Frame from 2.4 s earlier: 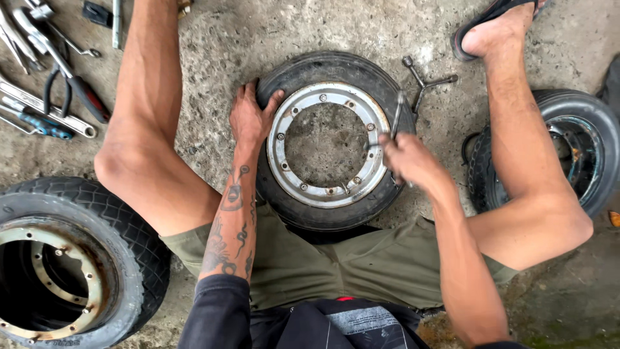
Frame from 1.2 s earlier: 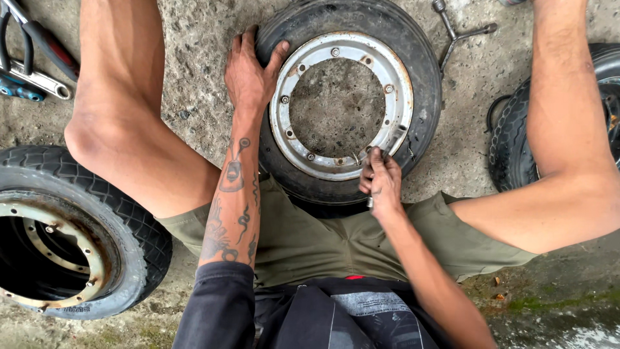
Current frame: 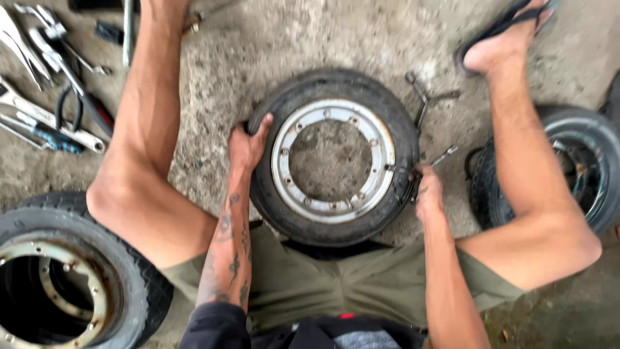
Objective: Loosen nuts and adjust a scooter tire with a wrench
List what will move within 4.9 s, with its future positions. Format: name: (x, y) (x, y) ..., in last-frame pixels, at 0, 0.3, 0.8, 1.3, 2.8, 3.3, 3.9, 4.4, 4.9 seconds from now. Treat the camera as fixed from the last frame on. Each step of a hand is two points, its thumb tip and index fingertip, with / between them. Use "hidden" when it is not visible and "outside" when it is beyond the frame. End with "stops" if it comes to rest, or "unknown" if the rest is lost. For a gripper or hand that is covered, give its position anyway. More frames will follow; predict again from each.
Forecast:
scooter tire with silver rim: (334, 158) (334, 128) (332, 111) (331, 111) stops
three-way socket wrench: (417, 172) (426, 131) (381, 144) (320, 170) (304, 126) (280, 109) (284, 112) (275, 110) (299, 117)
left hand: (272, 116)/(253, 123) (262, 87)/(244, 100) (261, 91)/(242, 97) (259, 90)/(242, 94) (253, 88)/(237, 91) (250, 87)/(238, 89) (247, 92)/(240, 88) stops
right hand: (418, 166)/(409, 171) (418, 124)/(410, 132) (363, 145)/(367, 165) (325, 181)/(331, 177) (298, 140)/(305, 157) (286, 120)/(299, 128) (271, 106)/(278, 125) (273, 94)/(263, 115) (289, 127)/(296, 146)

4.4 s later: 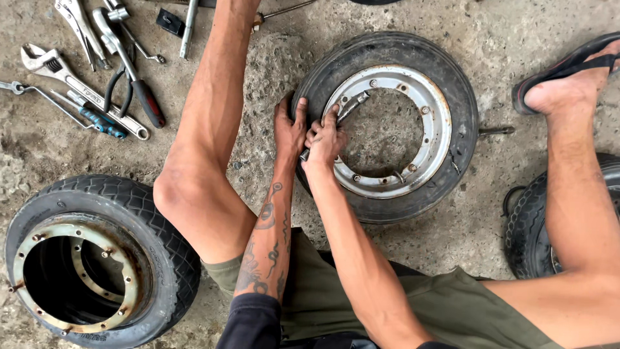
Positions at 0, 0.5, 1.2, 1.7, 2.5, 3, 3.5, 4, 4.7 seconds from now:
three-way socket wrench: (334, 122) (357, 133) (327, 118) (323, 127) (323, 130) (324, 127) (333, 120) (341, 128) (335, 127)
left hand: (303, 99)/(293, 92) (304, 98)/(294, 90) (305, 97)/(295, 89) (303, 97)/(293, 89) (306, 97)/(296, 89) (304, 97)/(294, 88) (305, 97)/(296, 89) (292, 103)/(295, 99) (316, 98)/(322, 93)
right hand: (335, 107)/(321, 126) (345, 141)/(348, 162) (332, 132)/(339, 130) (314, 129)/(327, 141) (326, 138)/(335, 148) (320, 134)/(325, 135) (329, 131)/(339, 140) (333, 140)/(334, 126) (333, 140)/(336, 130)

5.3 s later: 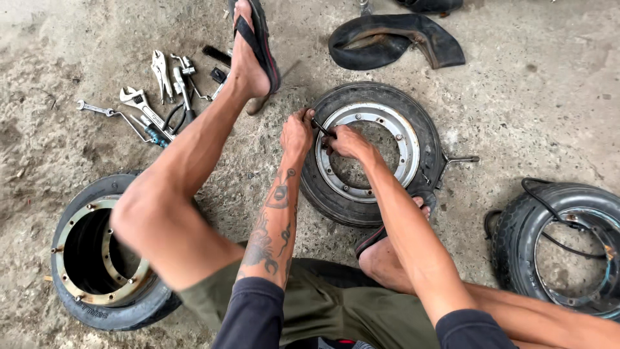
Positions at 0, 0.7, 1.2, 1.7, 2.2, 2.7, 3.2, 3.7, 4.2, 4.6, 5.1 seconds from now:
three-way socket wrench: (326, 133) (328, 135) (325, 136) (323, 136) (325, 136) (351, 172) (352, 178) (355, 175) (353, 172) (362, 176) (352, 178)
left hand: (312, 111)/(313, 111) (305, 105)/(314, 118) (307, 113)/(316, 107) (314, 98)/(321, 101) (326, 97)/(325, 102) (343, 145)/(345, 158) (339, 154)/(341, 165) (340, 168)/(338, 175) (334, 164)/(332, 167) (344, 162)/(341, 166) (346, 158)/(340, 167)
right hand: (327, 142)/(327, 145) (328, 136)/(337, 150) (325, 137)/(326, 148) (327, 137)/(322, 145) (322, 147)/(330, 157) (355, 174)/(360, 180) (358, 182)/(361, 187) (364, 140)/(360, 147) (386, 188)/(379, 184) (383, 187)/(385, 180) (353, 181)/(357, 186)

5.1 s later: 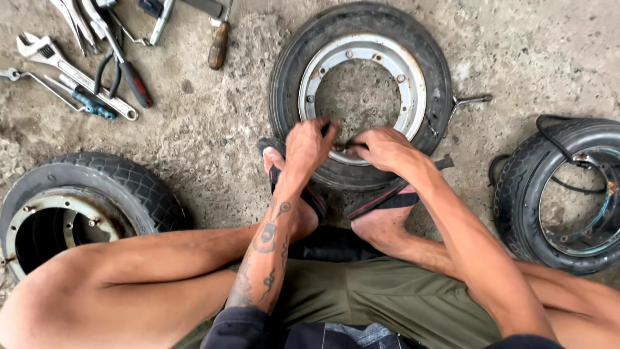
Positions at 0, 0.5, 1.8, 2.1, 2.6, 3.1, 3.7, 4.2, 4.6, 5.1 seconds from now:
three-way socket wrench: (347, 146) (350, 142) (343, 152) (346, 149) (344, 148) (400, 133) (399, 137) (413, 135) (412, 139) (411, 131)
left hand: (338, 123)/(330, 133) (344, 132)/(337, 144) (295, 106)/(323, 129) (295, 100)/(327, 121) (299, 91)/(317, 120) (387, 102)/(397, 119) (390, 116)/(399, 129) (394, 73)/(402, 99) (419, 76)/(416, 94) (407, 124)/(406, 132)
right hand: (348, 150)/(352, 154) (351, 147)/(358, 150) (342, 162)/(358, 169) (351, 168)/(349, 153) (350, 166)/(348, 169) (407, 142)/(407, 138) (407, 148)/(410, 144) (396, 140)/(419, 155) (401, 143)/(412, 142) (417, 136)/(418, 139)

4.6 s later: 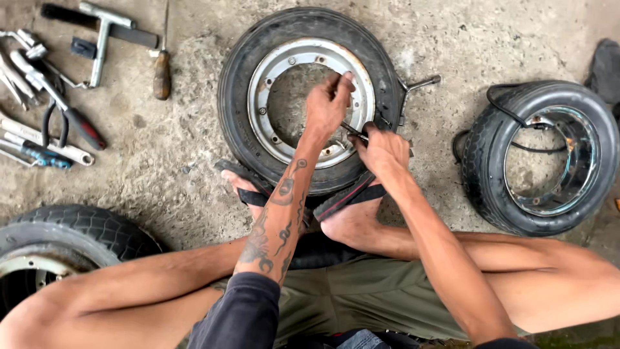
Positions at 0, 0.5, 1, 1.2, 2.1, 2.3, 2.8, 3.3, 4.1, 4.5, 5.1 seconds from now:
three-way socket wrench: (360, 135) (359, 127) (355, 131) (355, 133) (355, 132) (354, 128) (357, 125) (342, 138) (353, 80) (353, 84) (345, 90)
left hand: (349, 74)/(353, 91) (348, 123)/(350, 129) (344, 133)/(349, 135) (346, 142)/(349, 139) (327, 105)/(328, 135) (330, 95)/(329, 123) (322, 147)/(315, 143) (323, 160)/(311, 150) (336, 65)/(339, 80) (351, 86)/(344, 98) (345, 95)/(339, 107)
right hand: (353, 140)/(365, 137) (369, 130)/(371, 132) (365, 136)/(372, 136) (362, 140)/(368, 135) (357, 137)/(371, 129) (353, 133)/(367, 126) (354, 132)/(365, 126) (343, 144)/(352, 138) (358, 84)/(356, 81) (361, 91)/(363, 92) (353, 94)/(355, 82)

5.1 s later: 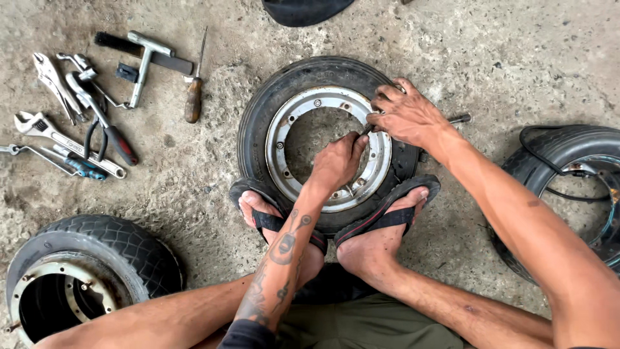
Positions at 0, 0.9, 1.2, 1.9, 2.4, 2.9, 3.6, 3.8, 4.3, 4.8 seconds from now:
three-way socket wrench: (367, 129) (380, 129) (371, 125) (374, 120) (375, 131) (368, 125) (374, 124) (370, 118) (316, 105) (309, 97)
left hand: (366, 138)/(360, 145) (381, 118)/(375, 135) (376, 91)/(367, 122) (371, 122)/(369, 131) (377, 145)/(373, 133) (358, 114)/(360, 121) unknown
right hand: (375, 132)/(379, 120) (378, 132)/(387, 122) (381, 122)/(386, 127) (383, 126)/(383, 122) (384, 126)/(381, 124) (386, 137)/(387, 133) (366, 125)/(384, 137) (367, 126)/(383, 131) (328, 105)/(336, 105) (324, 100)/(333, 101)

